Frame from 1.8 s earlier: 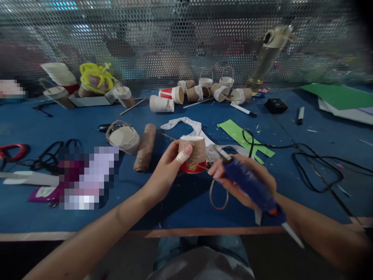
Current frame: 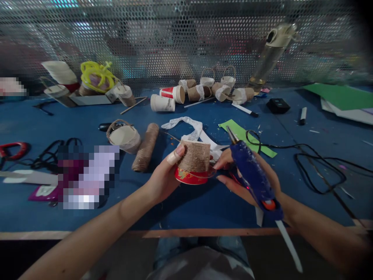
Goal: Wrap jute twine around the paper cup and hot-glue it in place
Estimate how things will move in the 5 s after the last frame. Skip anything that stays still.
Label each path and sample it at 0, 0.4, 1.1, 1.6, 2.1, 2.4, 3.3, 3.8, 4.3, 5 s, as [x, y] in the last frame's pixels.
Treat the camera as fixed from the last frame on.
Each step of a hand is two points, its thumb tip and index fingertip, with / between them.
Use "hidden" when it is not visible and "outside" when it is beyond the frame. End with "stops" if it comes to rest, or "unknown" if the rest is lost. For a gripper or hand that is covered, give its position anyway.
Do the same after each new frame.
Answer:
twine-wrapped red paper cup: [194, 163] [194, 160] [192, 156] [193, 157] [195, 158] [198, 159] stops
blue hot glue gun: [254, 173] [249, 172] [249, 171] [248, 154] [245, 151] [245, 150] [245, 157] [243, 156] [239, 159] [238, 163]
left hand: [185, 144]/[200, 149] [188, 143]/[201, 147] [190, 144]/[193, 145] [191, 146]/[192, 146] [190, 148]/[195, 147] [191, 150]/[199, 144] [194, 152]/[202, 144] [191, 144]/[202, 144] [198, 153]/[203, 141] [198, 154]/[203, 143]
right hand: [219, 179]/[222, 168] [217, 187]/[222, 171] [218, 184]/[227, 176] [221, 166]/[227, 173] [219, 165]/[229, 167] [218, 163]/[229, 166] [221, 167]/[233, 164] [218, 168]/[228, 164] [216, 172]/[225, 165] [215, 176]/[226, 167]

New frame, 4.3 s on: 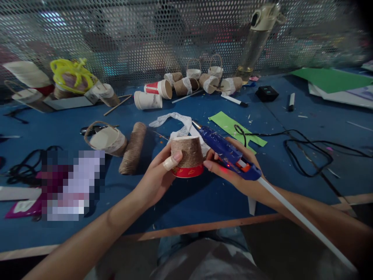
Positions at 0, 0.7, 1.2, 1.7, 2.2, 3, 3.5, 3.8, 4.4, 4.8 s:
twine-wrapped red paper cup: [187, 156] [187, 157] [168, 146] stops
blue hot glue gun: [227, 152] [227, 156] [233, 159] [234, 173] [231, 176] [232, 172] [234, 175] stops
left hand: [184, 150]/[190, 137] [183, 151]/[191, 139] [154, 138]/[165, 131] [153, 140]/[161, 125] [157, 142]/[166, 132] [155, 142]/[166, 131] [153, 140]/[160, 125] [154, 139]/[159, 123] [152, 135]/[159, 131] [154, 138]/[159, 125]
right hand: [205, 167]/[214, 160] [205, 172]/[215, 161] [211, 168]/[218, 172] [216, 173]/[233, 177] [219, 174]/[233, 176] [220, 171]/[238, 174] [221, 173]/[238, 176] stops

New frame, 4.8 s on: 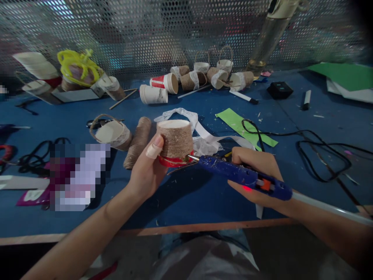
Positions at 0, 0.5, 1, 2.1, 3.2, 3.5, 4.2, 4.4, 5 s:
twine-wrapped red paper cup: [175, 143] [174, 142] [192, 150] [187, 151] [184, 150] [185, 151] [189, 154] [190, 154] [194, 156]
blue hot glue gun: [242, 176] [241, 164] [238, 171] hidden [246, 153] [244, 149] [241, 147] stops
left hand: [160, 133]/[165, 120] [159, 131]/[165, 124] [184, 145]/[193, 136] [187, 145]/[189, 137] [189, 148]/[180, 134] [190, 150]/[181, 134] [194, 156]/[186, 139] [194, 156]/[186, 140] [193, 159]/[190, 140]
right hand: [228, 174]/[248, 177] [230, 166]/[247, 170] [217, 168]/[229, 169] unknown

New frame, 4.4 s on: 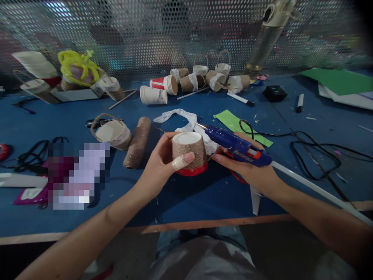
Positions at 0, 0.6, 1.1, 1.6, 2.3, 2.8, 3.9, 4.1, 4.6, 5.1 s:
twine-wrapped red paper cup: [189, 153] [193, 155] [193, 154] [190, 153] [192, 154] [191, 153] [187, 151] [185, 159] [178, 148] [175, 147]
blue hot glue gun: [237, 145] [236, 147] [235, 149] [232, 152] [233, 150] [233, 149] [235, 151] [233, 144] [269, 148] [253, 162]
left hand: [193, 154]/[186, 139] [192, 157]/[189, 140] [188, 146]/[195, 135] [192, 147]/[195, 137] [191, 153]/[194, 138] [191, 156]/[192, 137] [178, 141]/[187, 139] [171, 146]/[187, 139] [163, 136]/[183, 133] [162, 133]/[173, 122]
right hand: [213, 158]/[225, 152] [214, 158]/[223, 153] [213, 162]/[222, 155] [209, 168]/[217, 156] [210, 166]/[219, 157] [211, 166]/[220, 154] [212, 167]/[220, 156] [211, 159]/[220, 149] [226, 160]/[240, 155] [226, 166]/[238, 167]

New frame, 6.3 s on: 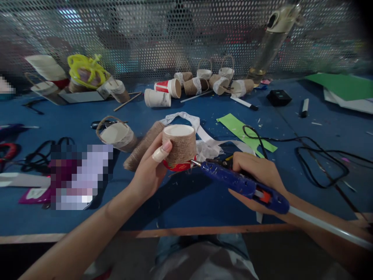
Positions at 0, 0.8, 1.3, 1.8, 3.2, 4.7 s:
twine-wrapped red paper cup: [180, 148] [180, 148] [180, 148] [180, 147] [195, 153] [193, 154]
blue hot glue gun: [242, 185] [242, 184] [243, 184] [244, 180] [236, 173] [250, 151]
left hand: [171, 140]/[177, 129] [168, 137]/[176, 130] [169, 135]/[174, 127] [168, 132]/[175, 129] [190, 144]/[195, 143] [192, 147]/[187, 141]
right hand: [231, 181]/[245, 183] [232, 182]/[245, 182] [230, 181]/[245, 183] [230, 178]/[248, 181] [224, 165]/[230, 173] [222, 159]/[229, 159]

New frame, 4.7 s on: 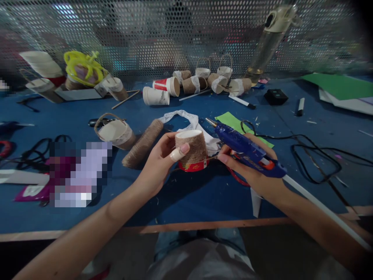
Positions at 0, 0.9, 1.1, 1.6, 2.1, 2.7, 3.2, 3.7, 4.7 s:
twine-wrapped red paper cup: [191, 151] [197, 154] [197, 155] [194, 155] [194, 154] [194, 155] [186, 150] [185, 149] [179, 146]
blue hot glue gun: [247, 148] [241, 150] [240, 151] [234, 158] [235, 155] [236, 150] [240, 146] [277, 156] [242, 179]
left hand: [190, 143]/[185, 138] [195, 150]/[189, 142] [194, 152]/[188, 142] [197, 156]/[196, 139] [196, 154]/[193, 135] [198, 157]/[194, 138] [178, 148]/[185, 134] [175, 144]/[186, 133] [168, 134]/[182, 132]
right hand: [220, 156]/[226, 155] [219, 158]/[226, 156] [219, 159]/[226, 156] [212, 168]/[220, 159] [215, 162]/[221, 159] [214, 162]/[223, 156] [214, 161]/[224, 153] [232, 162]/[248, 157] [225, 177]/[238, 179]

